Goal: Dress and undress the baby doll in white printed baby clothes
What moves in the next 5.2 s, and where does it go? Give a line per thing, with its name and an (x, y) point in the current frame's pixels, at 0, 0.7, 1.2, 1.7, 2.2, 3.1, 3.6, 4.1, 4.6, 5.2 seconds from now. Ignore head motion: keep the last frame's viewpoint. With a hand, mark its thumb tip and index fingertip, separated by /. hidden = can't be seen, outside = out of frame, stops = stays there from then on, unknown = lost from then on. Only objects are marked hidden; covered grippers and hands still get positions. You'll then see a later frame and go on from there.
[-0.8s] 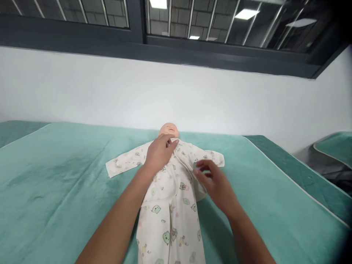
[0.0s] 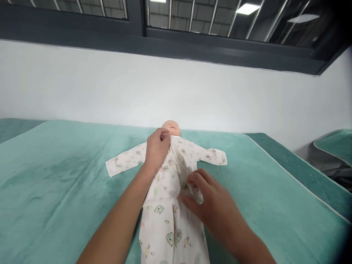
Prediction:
left hand: (168, 136)/(170, 134) (179, 147)/(179, 141) (176, 142)/(174, 141) (166, 135)/(168, 138) (167, 134)/(167, 137) (172, 136)/(170, 135) (167, 141)/(167, 145) (170, 146)/(171, 150) (174, 145)/(174, 148) (172, 147)/(170, 144)
right hand: (185, 192)/(189, 186) (205, 188)/(195, 175) (190, 197)/(188, 202) (176, 141)/(180, 144) (178, 135)/(176, 139) (169, 144)/(171, 140) (173, 156)/(177, 155) (177, 149)/(175, 151) (176, 150)/(173, 148) (171, 157)/(172, 144)

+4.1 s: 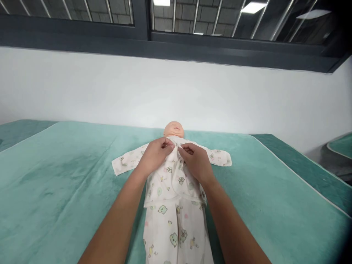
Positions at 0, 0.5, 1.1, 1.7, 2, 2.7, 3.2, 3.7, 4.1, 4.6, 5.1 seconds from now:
left hand: (174, 146)/(174, 150) (177, 145)/(177, 148) (176, 147)/(174, 144) (176, 147)/(174, 144) (177, 148)/(175, 149) (177, 151)/(175, 156) (176, 150)/(175, 152) (175, 149)/(175, 152) (175, 150)/(173, 152) (179, 165)/(178, 170) (179, 161)/(176, 168)
right hand: (181, 149)/(178, 151) (179, 150)/(177, 148) (175, 157)/(176, 144) (179, 154)/(178, 148) (179, 154)/(179, 149) (182, 152)/(180, 154) (180, 152)/(179, 152) (180, 152)/(177, 152) (180, 156)/(183, 161) (183, 168)/(185, 173) (184, 164)/(186, 166)

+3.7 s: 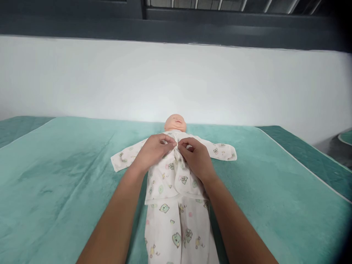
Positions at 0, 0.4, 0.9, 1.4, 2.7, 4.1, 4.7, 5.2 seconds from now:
left hand: (176, 144)/(176, 147) (176, 145)/(174, 147) (180, 162)/(179, 167) (180, 157)/(178, 165) (179, 163)/(177, 170) (171, 161)/(169, 170) (128, 165)/(125, 150) (115, 167)/(120, 154)
right hand: (182, 147)/(179, 147) (182, 151)/(185, 157) (186, 165)/(188, 170) (186, 161)/(188, 163) (179, 170)/(179, 157) (187, 157)/(184, 157) (228, 150)/(229, 148) (237, 155)/(239, 150)

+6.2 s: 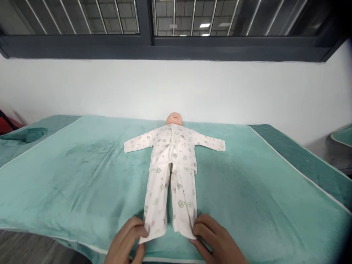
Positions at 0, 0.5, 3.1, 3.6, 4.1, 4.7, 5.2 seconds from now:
white printed baby pants: (171, 199) (171, 177) stops
white baby garment with teal prints: hidden hidden hidden hidden (34, 237) (185, 166) (219, 168)

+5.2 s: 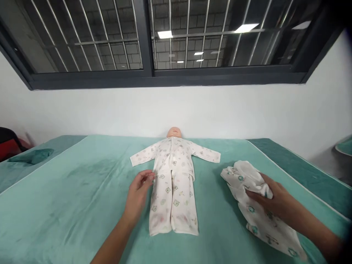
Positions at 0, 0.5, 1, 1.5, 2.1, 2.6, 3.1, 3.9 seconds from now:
white printed baby shirt: (174, 154) (168, 146) (169, 145) (169, 145) (168, 146) (167, 143) (166, 144) (164, 144)
white baby garment with teal prints: (214, 182) (235, 176) stops
left hand: (151, 174)/(152, 171) (165, 139)/(169, 137) (169, 139)/(174, 136) (168, 140)/(174, 136) (169, 146)/(175, 142) (169, 145)/(175, 142) (169, 147)/(176, 142) (170, 154)/(175, 150)

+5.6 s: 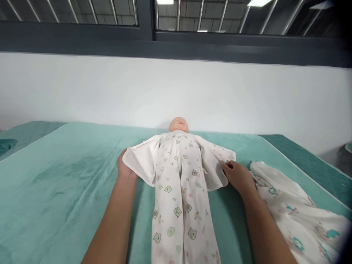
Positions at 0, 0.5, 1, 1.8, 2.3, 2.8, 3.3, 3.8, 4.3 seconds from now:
white printed baby shirt: (146, 158) (136, 162) (149, 167) (152, 168) (153, 169) (154, 168) (209, 160) (212, 163) (210, 163)
baby doll: (179, 131) (179, 131) (176, 129) (184, 126) (180, 130) (181, 130) (181, 130) (179, 131) (172, 131)
left hand: (134, 148)/(134, 152) (161, 141)/(163, 136) (147, 141)/(149, 139) (142, 147)/(144, 144) (145, 152)/(147, 139) (149, 152)/(150, 141) (181, 141)/(186, 137) (205, 145)/(207, 140) (202, 146)/(203, 143)
right hand: (224, 164)/(223, 167) (177, 143)/(174, 137) (159, 147)/(161, 140) (167, 143)/(162, 137) (155, 148)/(155, 140) (204, 146)/(197, 141) (211, 144)/(206, 139) (212, 143)/(208, 138) (216, 145)/(209, 143)

